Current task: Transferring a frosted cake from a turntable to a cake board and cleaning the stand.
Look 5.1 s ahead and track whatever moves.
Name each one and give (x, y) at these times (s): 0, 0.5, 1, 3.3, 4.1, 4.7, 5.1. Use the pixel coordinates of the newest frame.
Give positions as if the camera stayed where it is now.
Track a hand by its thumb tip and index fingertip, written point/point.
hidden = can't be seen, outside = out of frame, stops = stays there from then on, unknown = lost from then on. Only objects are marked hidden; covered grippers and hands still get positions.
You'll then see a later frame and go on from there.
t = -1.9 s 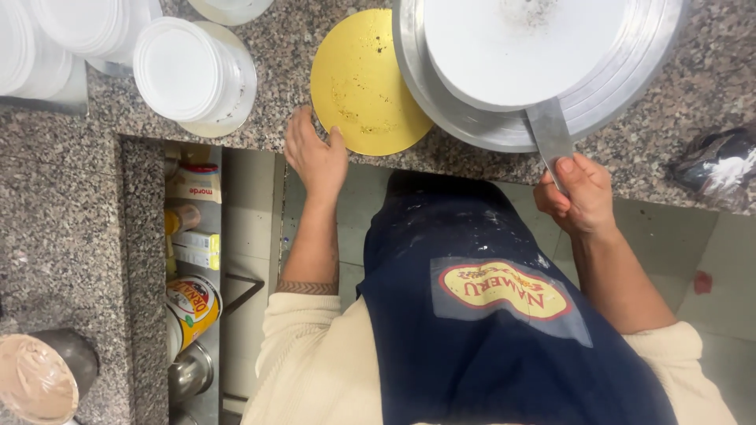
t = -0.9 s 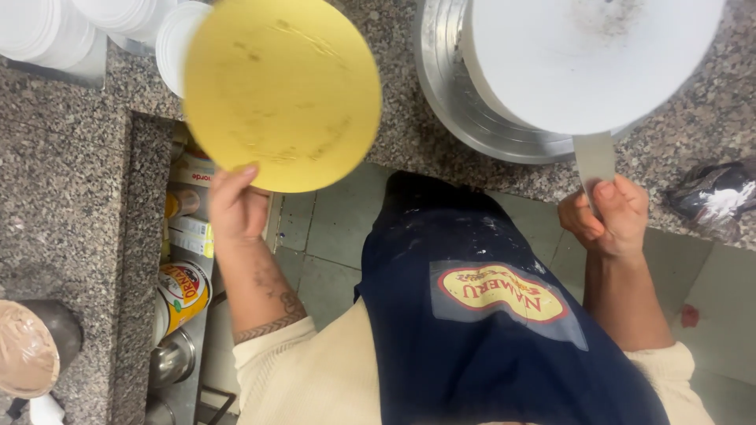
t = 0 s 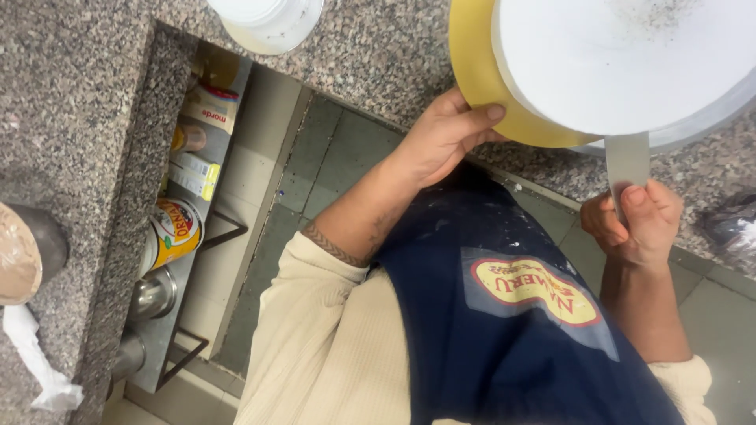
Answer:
round yellow cake board: (537, 57) (527, 59) (503, 34) (413, 85) (421, 70) stops
white frosted cake with dark sprinkles: (632, 24) (580, 38) (515, 23) (414, 68) (425, 64) (431, 67) (431, 66)
long metal spatula: (627, 148) (590, 141) (557, 102) hidden hidden hidden hidden
left hand: (494, 108)/(511, 90) (487, 124)/(502, 105) (452, 110)/(465, 93) (369, 135)/(375, 117) (355, 109)/(384, 116) (404, 126)/(396, 112) (402, 207)/(400, 179)
right hand: (642, 192)/(608, 207) (609, 175)/(586, 193) (569, 141)/(575, 123) (740, 198)/(722, 219) (755, 209)/(730, 221) (724, 192)/(716, 217) (727, 217)/(727, 221)

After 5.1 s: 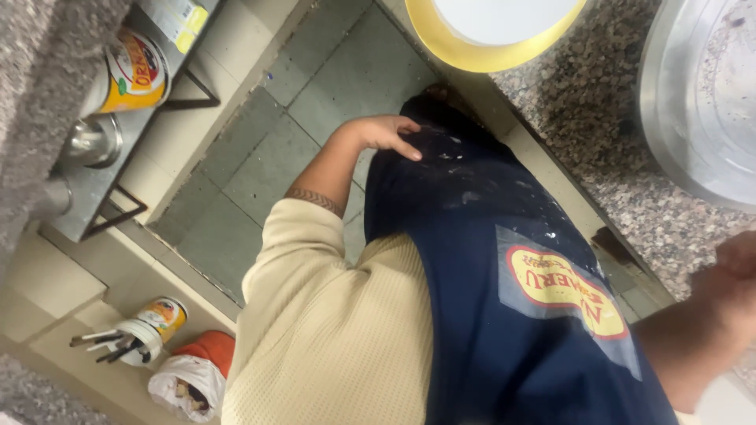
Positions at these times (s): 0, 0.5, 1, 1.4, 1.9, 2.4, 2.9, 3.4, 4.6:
round yellow cake board: (496, 9) (493, 14) (496, 16) (491, 16) (484, 12) (478, 13) (481, 11) (483, 15) (475, 18)
white frosted cake with dark sprinkles: (503, 6) (503, 11) (506, 14) (499, 13) (488, 10) (484, 10) (482, 9) (485, 12) (477, 15)
left hand: (416, 161)/(419, 129) (422, 19)/(441, 42) (452, 40)/(450, 42) (430, 32)/(435, 28) (410, 26)/(418, 25) (396, 7)/(412, 12) (405, 16)/(431, 51) (462, 71)/(442, 43) (415, 67)/(398, 22)
right hand: (733, 261)/(725, 264) outside/(725, 267) outside/(721, 268) (755, 275)/(722, 262) (754, 241)/(730, 263) (752, 242)/(729, 261) (750, 238)/(722, 255) (739, 241)/(715, 260) (741, 275)/(711, 264)

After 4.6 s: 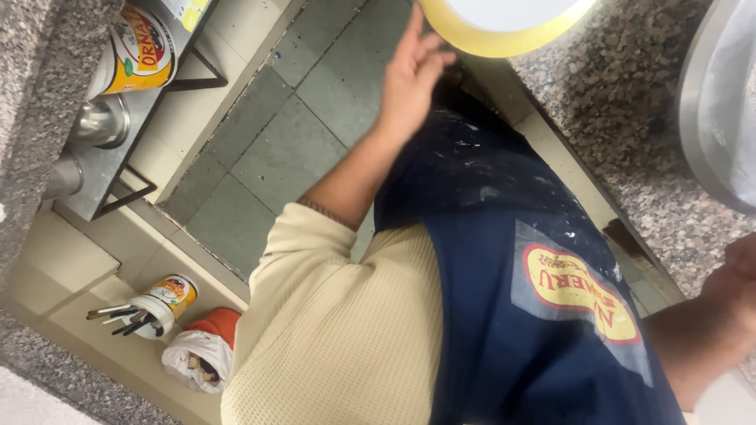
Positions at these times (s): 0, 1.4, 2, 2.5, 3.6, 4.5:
round yellow cake board: (506, 7) (498, 5) outside outside outside (609, 14)
white frosted cake with dark sprinkles: (510, 5) (502, 2) outside outside outside outside
round metal cake turntable: (739, 94) (739, 94) (739, 94) (739, 94) (739, 94) outside
left hand: (435, 57)/(420, 8) (458, 29)/(458, 50) (468, 75)/(464, 87) (412, 48)/(412, 55) (450, 9)/outside (631, 156)/(633, 154)
right hand: outside/(733, 274) outside/(729, 261) outside/(727, 260) outside (741, 218)/outside (752, 365)/outside

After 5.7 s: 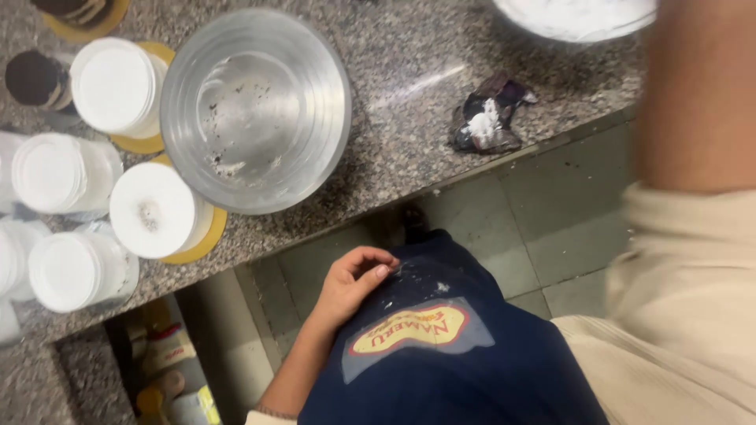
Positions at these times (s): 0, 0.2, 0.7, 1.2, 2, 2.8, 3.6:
long metal spatula: (460, 56) (457, 50) (428, 190) (384, 209) (329, 159) (333, 149) (304, 207)
large bowl of white cream: (579, 9) (579, 9) (579, 9) (579, 9) (579, 9) outside hidden
left hand: (383, 269)/(388, 259) (389, 273)/(395, 264) (451, 293)/(457, 286) (430, 284)/(434, 287) (415, 212)/(428, 221) (416, 197)/(429, 201) (399, 227)/(414, 226)
right hand: outside (470, 108)/(464, 99) (444, 259)/(435, 253) (443, 262)/(430, 247) outside outside outside

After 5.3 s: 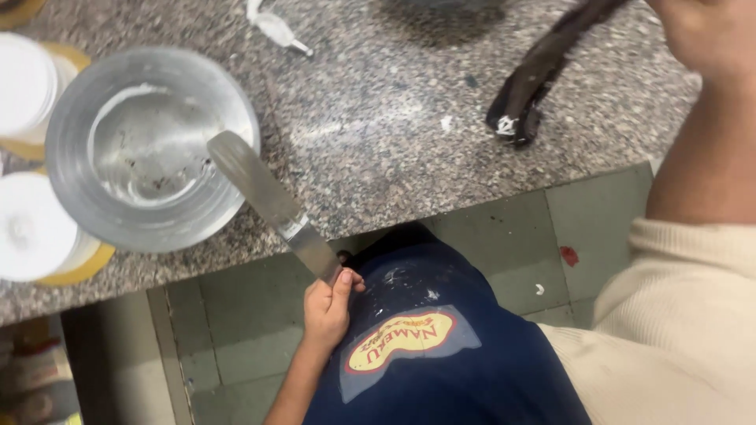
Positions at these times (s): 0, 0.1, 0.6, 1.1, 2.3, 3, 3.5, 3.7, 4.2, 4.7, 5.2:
long metal spatula: (278, 210) (277, 204) (323, 191) (274, 222) (307, 202) (299, 199) (279, 207) (309, 188) (318, 205) (379, 187) (418, 186)
dark purple cloth: hidden (537, 73) (419, 166) hidden hidden (461, 120) (472, 78) (359, 151) (446, 163) (534, 176) (365, 181)
left hand: (345, 271)/(355, 278) (348, 271)/(358, 279) (372, 273)/(380, 281) (348, 285)/(359, 293) (357, 272)/(367, 277) (355, 272)/(363, 276) (350, 277)/(359, 283) (359, 267)/(367, 274) (358, 285)/(362, 294) (389, 280)/(387, 292) (404, 240)/(393, 274)

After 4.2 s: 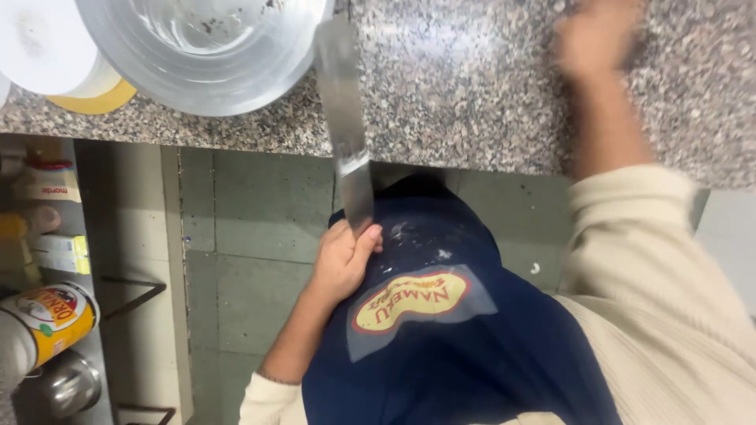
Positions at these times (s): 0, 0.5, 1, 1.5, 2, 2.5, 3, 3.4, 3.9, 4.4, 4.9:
long metal spatula: (346, 128) (426, 123) (480, 134) (402, 134) (396, 112) (472, 81) (472, 81) (472, 81) hidden hidden hidden
round metal cake turntable: (206, 14) (206, 14) (206, 14) (206, 14) (206, 14) (206, 14) (79, 1) (268, 141) (363, 57) (300, 70) (321, 91)
dark purple cloth: (517, 109) (615, 148) (417, 116) (578, 22) (640, 53) (626, 55) (652, 110) (635, 119) (590, 113) (552, 94) (602, 153)
left hand: (372, 229)/(374, 238) (410, 233)/(404, 243) (441, 195)/(417, 230) (375, 242)/(364, 272) (354, 176)/(354, 159) (334, 105)/(324, 75) (221, 85)/(231, 67) (308, 176)/(312, 157) (234, 53)/(237, 28) (370, 170)/(398, 173) (401, 216)/(395, 165)
right hand: (573, 29)/(579, 24) (624, 143)/(613, 110) (443, 175)/(422, 154) (566, 49)/(581, 6) (657, 94)/(690, 86) (578, 112)/(585, 90) (574, 158)/(583, 132) (559, 166)/(563, 142) (537, 158)/(540, 138) (535, 134)/(536, 118) (433, 284)/(402, 248)

